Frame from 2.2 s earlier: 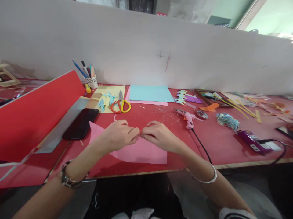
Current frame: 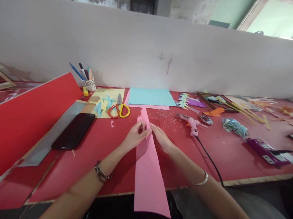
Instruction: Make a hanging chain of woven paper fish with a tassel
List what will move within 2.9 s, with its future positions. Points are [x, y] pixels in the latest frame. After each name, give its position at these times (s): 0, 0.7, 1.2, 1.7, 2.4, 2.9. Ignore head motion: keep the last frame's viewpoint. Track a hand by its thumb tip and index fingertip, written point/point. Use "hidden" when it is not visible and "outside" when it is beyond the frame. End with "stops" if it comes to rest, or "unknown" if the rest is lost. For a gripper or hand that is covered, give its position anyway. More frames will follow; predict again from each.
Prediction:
pink paper sheet: [147, 155] [147, 159] [149, 159] [142, 145] [149, 160] [146, 167]
left hand: [150, 129]/[142, 131] [152, 132]/[145, 131] [146, 132]/[146, 117] [127, 120]/[133, 114] [140, 108]/[134, 117] [141, 115]/[131, 124]
right hand: [148, 123]/[145, 130] [147, 126]/[148, 133] [150, 125]/[149, 126] [164, 116]/[161, 118] [155, 121]/[154, 124] [156, 120]/[155, 125]

